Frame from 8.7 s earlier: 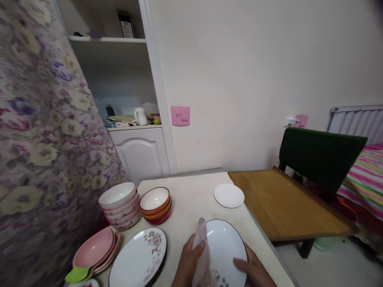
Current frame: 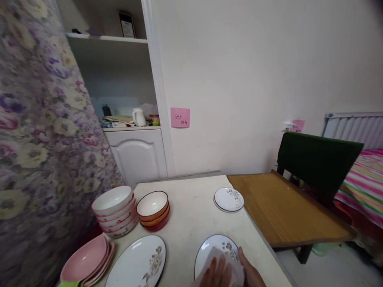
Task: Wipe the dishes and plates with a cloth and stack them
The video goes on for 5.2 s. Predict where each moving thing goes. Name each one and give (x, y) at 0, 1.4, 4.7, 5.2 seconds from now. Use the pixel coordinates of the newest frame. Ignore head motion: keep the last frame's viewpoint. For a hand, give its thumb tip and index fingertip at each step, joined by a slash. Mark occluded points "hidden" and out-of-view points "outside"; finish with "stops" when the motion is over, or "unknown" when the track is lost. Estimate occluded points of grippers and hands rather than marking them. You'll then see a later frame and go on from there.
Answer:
pale wiping cloth: (218, 263) (225, 260) (197, 253) (196, 254)
left hand: (224, 283)/(231, 268) (237, 276)/(239, 261) (204, 253)/(202, 241) (203, 255)/(201, 242)

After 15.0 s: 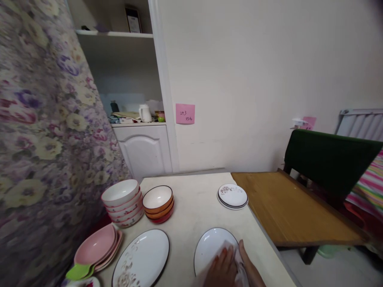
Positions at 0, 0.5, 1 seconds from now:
pale wiping cloth: (227, 261) (220, 260) (211, 249)
left hand: (238, 281)/(239, 261) (221, 280)/(224, 256) (215, 259)/(216, 238)

